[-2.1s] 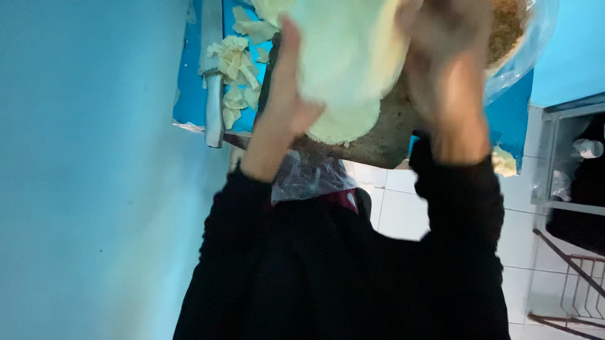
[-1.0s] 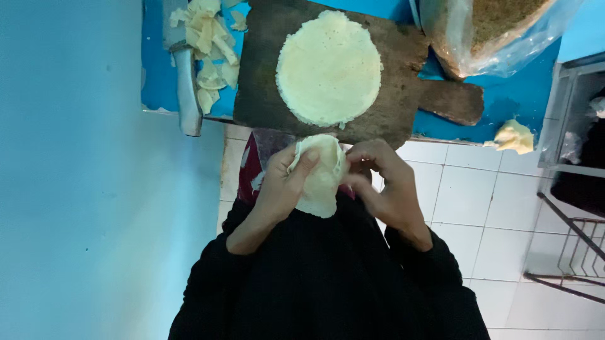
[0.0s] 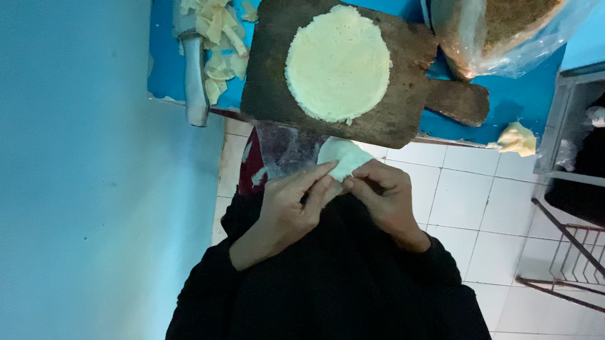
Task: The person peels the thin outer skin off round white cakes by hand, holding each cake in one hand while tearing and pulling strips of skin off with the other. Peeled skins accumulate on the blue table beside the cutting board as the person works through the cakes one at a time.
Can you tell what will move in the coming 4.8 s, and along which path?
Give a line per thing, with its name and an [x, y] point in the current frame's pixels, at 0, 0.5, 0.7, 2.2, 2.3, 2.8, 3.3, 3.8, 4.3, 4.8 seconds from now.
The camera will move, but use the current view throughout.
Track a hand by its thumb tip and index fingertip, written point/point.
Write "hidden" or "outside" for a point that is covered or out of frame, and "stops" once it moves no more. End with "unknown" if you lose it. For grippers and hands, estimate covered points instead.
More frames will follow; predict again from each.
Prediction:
thin round pastry wrapper: [340, 162] [335, 169] [334, 175] [276, 39] [267, 56] [259, 73] [333, 148] [345, 127] [340, 78] [341, 65]
thin round pastry wrapper: hidden hidden hidden [361, 41] [343, 49] [337, 64] [338, 53] [338, 53] hidden hidden
left hand: [329, 180]/[331, 162] [315, 165]/[322, 158] [313, 158]/[321, 156] [309, 74]/[320, 67] [304, 69]/[315, 59] [287, 94]/[298, 87] [343, 123]/[357, 106] [320, 126]/[318, 113] [322, 57]/[311, 54] [321, 38]/[311, 12]
right hand: [348, 184]/[348, 182] [349, 178]/[344, 151] [360, 172]/[350, 151] [405, 72]/[399, 59] [379, 73]/[370, 63] [372, 100]/[368, 94] [337, 154]/[336, 121] [377, 129]/[377, 116] [374, 67]/[379, 44] [369, 47]/[372, 19]

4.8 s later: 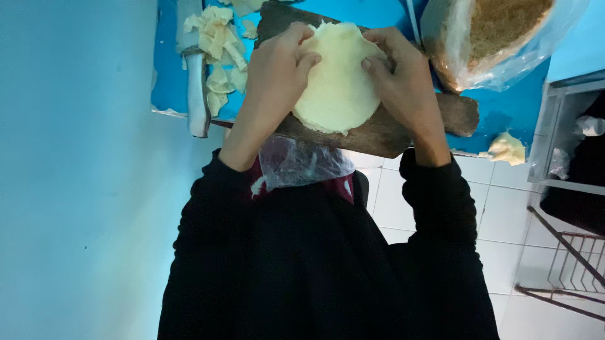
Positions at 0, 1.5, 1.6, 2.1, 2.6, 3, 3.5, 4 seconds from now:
small bunch of round pastry wrappers: hidden outside [312, 4] [322, 103] [347, 130] [337, 153] [331, 152] [335, 158]
left hand: [317, 53]/[308, 29] outside [239, 10]/outside [253, 96]/[295, 82] [337, 178]/[340, 132] [319, 157]/[331, 148] [328, 160]/[330, 149] [331, 170]/[330, 151]
right hand: [363, 61]/[366, 36] outside [342, 87]/[321, 78] [348, 165]/[346, 152] [351, 167]/[351, 161] [383, 141]/[383, 137] [354, 157]/[354, 148] [364, 149]/[361, 148]

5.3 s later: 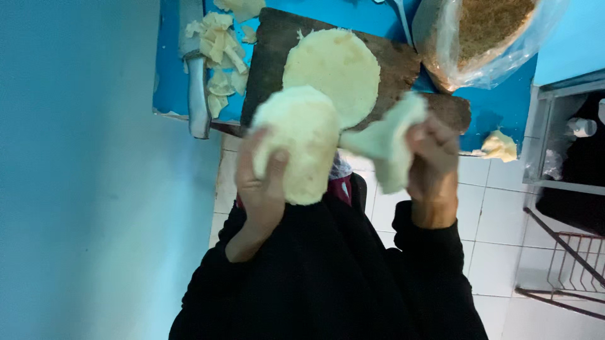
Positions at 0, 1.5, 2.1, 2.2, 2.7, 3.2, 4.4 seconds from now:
small bunch of round pastry wrappers: [301, 142] [330, 173] [331, 173] [331, 175] [315, 171] [306, 192] [324, 199]
thin round pastry wrapper: [392, 142] [331, 78] [331, 78] [331, 78] [331, 78] [331, 78] hidden
thin round pastry wrapper: hidden [356, 155] [357, 158] [360, 165] [389, 143] [437, 122] [334, 80]
left hand: [283, 147]/[271, 129] [332, 177]/[328, 163] [328, 169]/[330, 159] [326, 168]/[328, 161] [287, 162]/[290, 153] [273, 187]/[277, 180] [308, 192]/[314, 186]
right hand: [416, 129]/[412, 127] [359, 173]/[364, 165] [350, 178]/[359, 151] [354, 166]/[359, 146] [420, 136]/[422, 125] [441, 121]/[448, 108] [348, 100]/[337, 87]

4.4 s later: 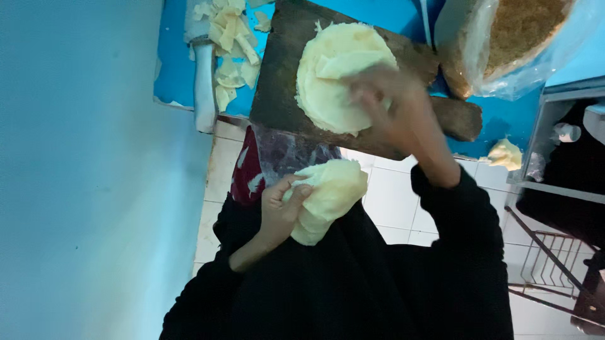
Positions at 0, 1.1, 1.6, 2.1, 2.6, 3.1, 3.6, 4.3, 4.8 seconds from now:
small bunch of round pastry wrappers: [324, 196] [332, 198] [333, 199] [339, 199] [336, 200] [336, 198] [332, 193] [324, 195] [325, 196]
thin round pastry wrapper: [345, 76] [347, 76] [335, 83] [345, 78] [344, 78] [344, 78] [345, 77] [345, 77] hidden
left hand: [308, 188]/[314, 182] [314, 188]/[320, 182] [319, 189]/[324, 182] [324, 190]/[330, 184] [322, 190]/[327, 185] [313, 181]/[322, 177] [312, 176]/[320, 173] [326, 197]/[325, 179] [322, 186]/[323, 183]
right hand: [358, 98]/[348, 83] [366, 27]/[362, 19] [327, 53]/[325, 51] [354, 124]/[354, 108] [359, 131]/[353, 121] [385, 108]/[383, 100] [369, 116]/[368, 104] [345, 175]/[347, 163] [359, 63]/[369, 46]

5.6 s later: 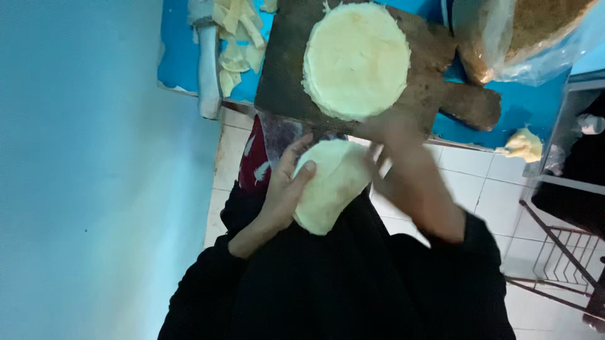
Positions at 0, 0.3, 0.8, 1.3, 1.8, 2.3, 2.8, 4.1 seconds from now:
small bunch of round pastry wrappers: [329, 184] [333, 174] [332, 175] [332, 174] [325, 176] [325, 175] [324, 178] [324, 198]
left hand: [312, 163]/[314, 141] [304, 169]/[323, 160] [316, 180]/[332, 166] [322, 187]/[325, 175] [311, 182]/[320, 182] [315, 184]/[321, 184] [321, 188]/[320, 184] [307, 206]/[313, 190]
right hand: [357, 156]/[359, 130] [332, 198]/[341, 176] [336, 195]/[338, 189] [338, 185]/[342, 169] [338, 196]/[340, 188] [335, 194]/[337, 185] [341, 196]/[341, 191] [352, 193]/[358, 178]

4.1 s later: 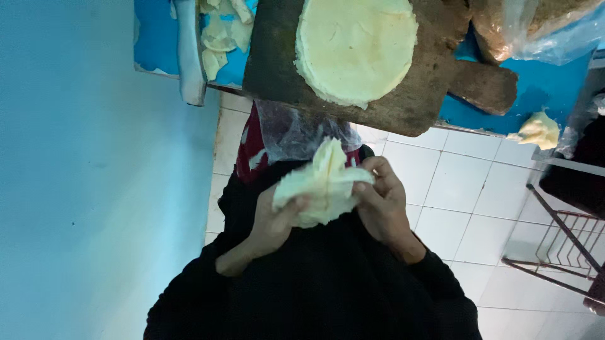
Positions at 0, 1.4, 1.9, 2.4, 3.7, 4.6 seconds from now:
thick stack of round pastry wrappers: hidden [312, 72] [309, 70] [317, 70] [226, 21] [233, 6]
thin round pastry wrapper: hidden [367, 45] [364, 39] [374, 46] [445, 30] [357, 43]
left hand: [305, 195]/[312, 178] [303, 96]/[298, 65] [296, 97]/[293, 70] [310, 100]/[302, 72] [199, 64]/[199, 13] [203, 48]/[211, 1]
right hand: [353, 182]/[358, 165] [349, 82]/[363, 66] [362, 75]/[375, 52] [353, 79]/[373, 22] [446, 2]/outside outside

